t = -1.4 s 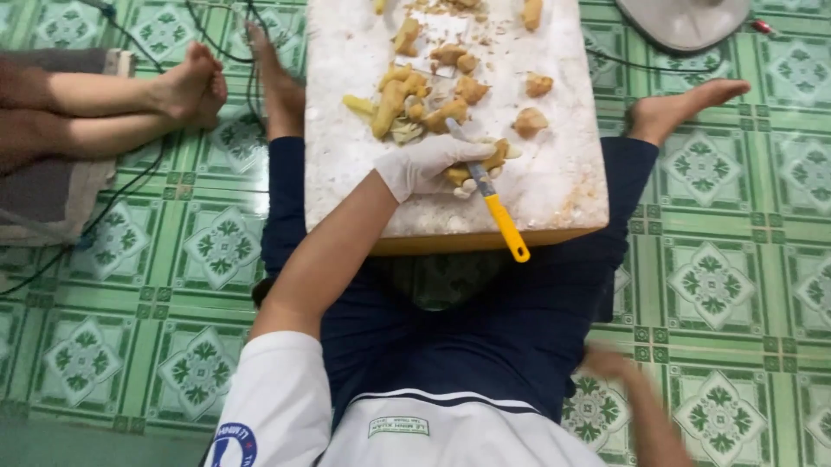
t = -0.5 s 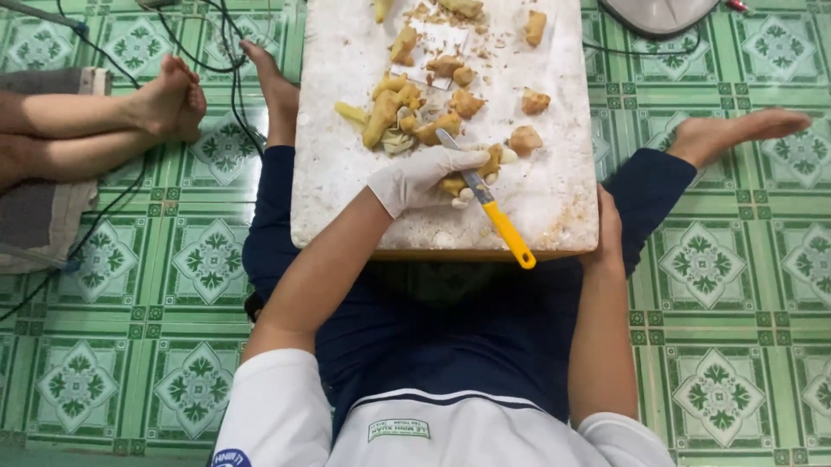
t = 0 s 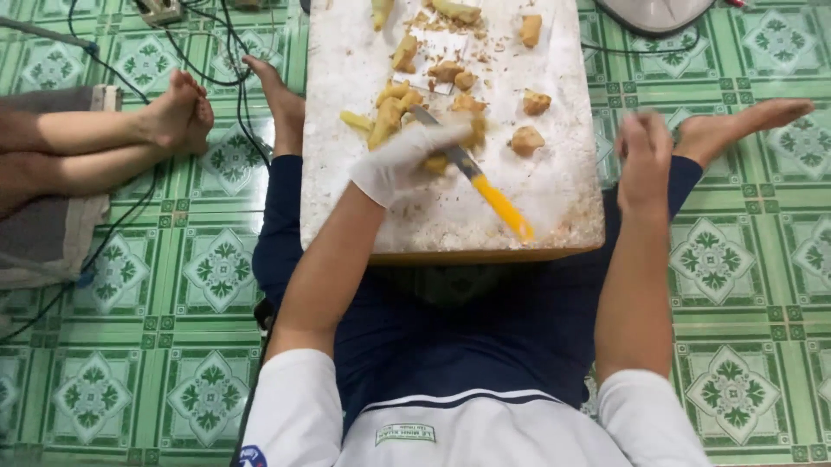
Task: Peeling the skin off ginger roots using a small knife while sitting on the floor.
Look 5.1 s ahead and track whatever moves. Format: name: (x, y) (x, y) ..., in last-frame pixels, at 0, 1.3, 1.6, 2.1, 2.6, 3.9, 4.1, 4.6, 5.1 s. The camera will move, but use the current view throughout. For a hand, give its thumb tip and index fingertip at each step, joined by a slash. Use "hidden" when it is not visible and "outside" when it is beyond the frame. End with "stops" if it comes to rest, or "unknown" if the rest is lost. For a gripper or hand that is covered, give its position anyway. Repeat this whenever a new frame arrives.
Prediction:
yellow-handled knife: (473, 174) (481, 42) (482, 53) (483, 59) (481, 76) (473, 60) (475, 50) (471, 59) (465, 67)
partly peeled ginger root: (454, 143) (415, 44) (409, 61) (412, 62) (417, 61) (401, 55) stops
left hand: (471, 127)/(485, 130) (423, 57)/(432, 27) (413, 53)/(415, 61) (407, 49)/(421, 62) (408, 51)/(438, 52) (388, 39)/(392, 72) (389, 39)/(393, 73) (385, 33)/(396, 68) (381, 31)/(406, 44)
right hand: (632, 118)/(627, 125) (499, 41)/(498, 55) (495, 51)/(490, 67) (499, 50)/(494, 71) (498, 64)/(496, 75) (479, 61)/(488, 56) (484, 56)/(489, 50) (478, 61)/(485, 57) (474, 68)/(482, 64)

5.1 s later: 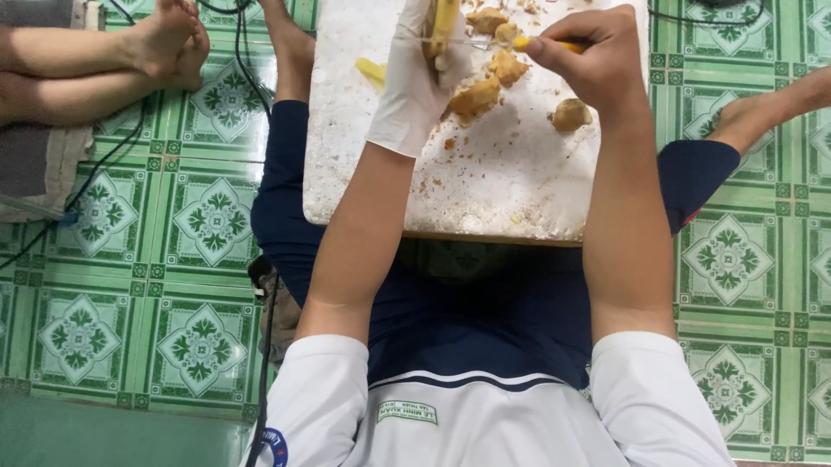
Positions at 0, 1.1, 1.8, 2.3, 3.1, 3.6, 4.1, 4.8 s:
yellow-handled knife: (517, 43) (538, 13) (574, 15) (531, 13) (524, 19) (523, 22) stops
partly peeled ginger root: (443, 22) (449, 30) (466, 34) (471, 32) (468, 33) stops
left hand: outside/(453, 12) outside/(460, 29) outside/(479, 16) (457, 2)/(484, 7) (455, 4)/(478, 16) (463, 3)/(482, 27) stops
right hand: (528, 46)/(537, 40) (548, 20)/(554, 13) (538, 11)/(560, 14) (533, 23)/(549, 15) (545, 15)/(546, 56) (549, 15)/(546, 48) (549, 14)/(545, 46) (545, 16)/(546, 57)

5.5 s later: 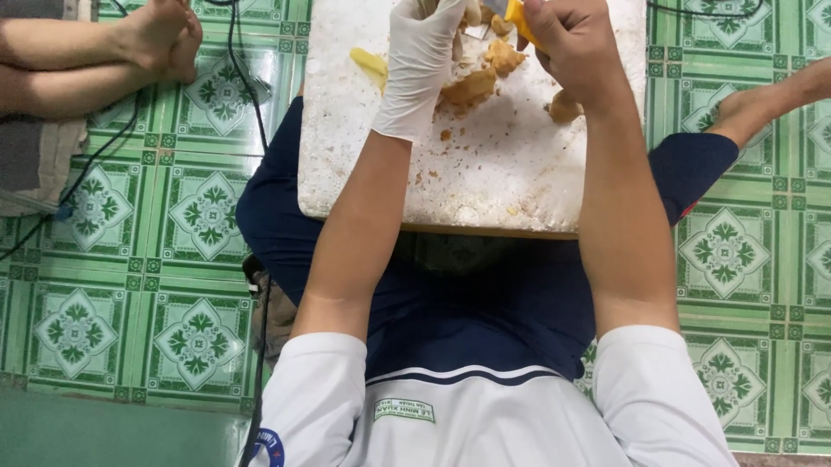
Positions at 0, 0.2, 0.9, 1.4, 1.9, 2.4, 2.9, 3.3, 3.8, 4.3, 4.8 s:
yellow-handled knife: (512, 8) (509, 9) (511, 9) (519, 8) (523, 14) (521, 12) (504, 68) (495, 129) (511, 124) (512, 115) (499, 103)
partly peeled ginger root: (431, 6) (427, 6) (424, 3) (429, 3) (438, 7) (430, 6) (447, 17) (477, 60) (492, 64) (490, 55) (481, 45)
left hand: outside/(472, 3) outside/(467, 1) outside outside outside/(458, 21) outside (484, 9)/(481, 5) (509, 76)/(512, 74) (521, 79)/(509, 81) (525, 67)/(510, 79) (512, 47)/(522, 50)
right hand: (534, 7)/(528, 48) (531, 4)/(524, 53) (531, 5)/(524, 57) (539, 4)/(531, 52) (546, 8)/(535, 52) (536, 17)/(531, 36) (700, 52)/(706, 39) (663, 260)/(671, 255) (608, 269)/(608, 268) (614, 272)/(614, 256) (709, 271)/(718, 252)

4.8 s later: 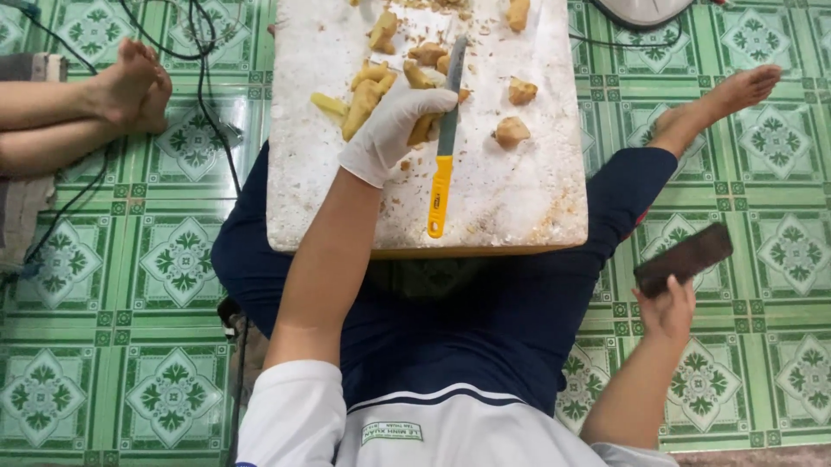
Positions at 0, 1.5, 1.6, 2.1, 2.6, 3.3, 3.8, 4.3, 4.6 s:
yellow-handled knife: (445, 145) (453, 162) (453, 163) (450, 163) stops
partly peeled ginger root: (423, 99) (433, 115) (433, 116) (431, 116) (425, 119) (429, 119) (424, 119) stops
dark smartphone: (683, 258) (601, 210) (599, 210) (594, 213) (647, 176) (655, 182) (633, 206) (628, 207) (636, 206)
left hand: (450, 99)/(460, 100) (460, 125)/(463, 112) (459, 125)/(461, 116) (457, 127)/(459, 120) (449, 125)/(454, 114) (454, 126)/(458, 122) (450, 127)/(456, 115) (454, 123)/(454, 122) (450, 125)/(453, 123)
right hand: (669, 280)/(674, 261) (596, 233)/(601, 208) (596, 235)/(601, 207) (594, 236)/(600, 210) (642, 203)/(656, 174) (648, 203)/(670, 178) (623, 211)/(638, 207) (623, 213)/(639, 221) (633, 211)/(653, 216)

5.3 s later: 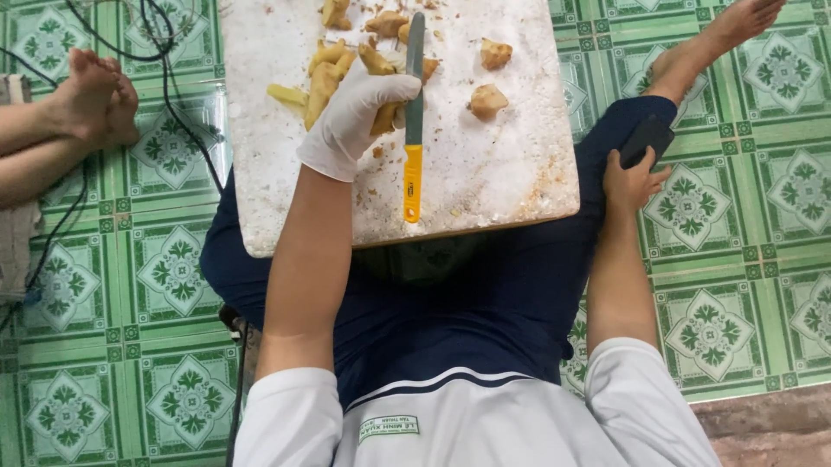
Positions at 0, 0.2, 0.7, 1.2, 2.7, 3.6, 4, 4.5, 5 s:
yellow-handled knife: (414, 131) (411, 131) (410, 130) (408, 128) (413, 120) (395, 84) outside (410, 8) (406, 10)
partly peeled ginger root: (382, 82) (379, 82) (380, 81) (377, 78) (378, 79) (337, 56) (339, 48) (352, 34) (348, 27)
dark smartphone: (644, 144) (639, 143) (643, 137) (645, 134) (635, 145) (626, 156) stops
left hand: (411, 86)/(416, 84) (410, 85)/(417, 76) (405, 83)/(410, 84) (405, 81)/(407, 89) (406, 75)/(410, 85) (358, 31)/(368, 33) (342, 18)/(350, 28) (370, 32)/outside (374, 26)/outside
right hand: (614, 153)/(652, 148) (607, 156)/(650, 147) (606, 159)/(651, 136) (607, 157)/(642, 137) (605, 160)/(649, 144) (422, 133)/(432, 103) outside (421, 14)/(419, 3) (407, 24)/(421, 2)

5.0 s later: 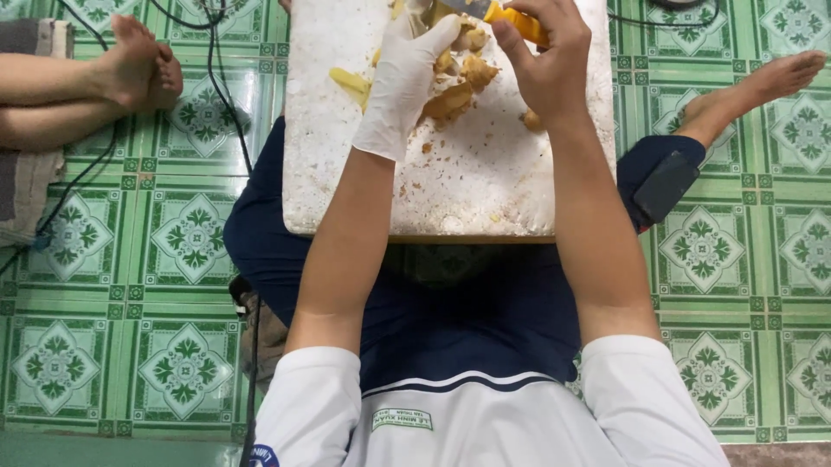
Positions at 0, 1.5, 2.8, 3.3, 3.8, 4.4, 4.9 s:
yellow-handled knife: (491, 10) (490, 20) (513, 23) (521, 27) (534, 29) (509, 29) (504, 30)
partly peeled ginger root: (428, 18) (434, 22) (437, 48) (455, 61) (444, 57) (442, 53) (434, 40)
left hand: (455, 21)/outside (452, 16)/outside (441, 9)/(462, 33) (463, 50)/(475, 32) (431, 32)/(458, 25) (427, 20)/(455, 19) (464, 42)/(454, 5)
right hand: (490, 24)/(506, 6) (493, 32)/(500, 10) (507, 31)/(517, 12) (540, 31)/(515, 35) (559, 30)/(530, 54) (523, 35)/(515, 40) (495, 42)/(512, 25)

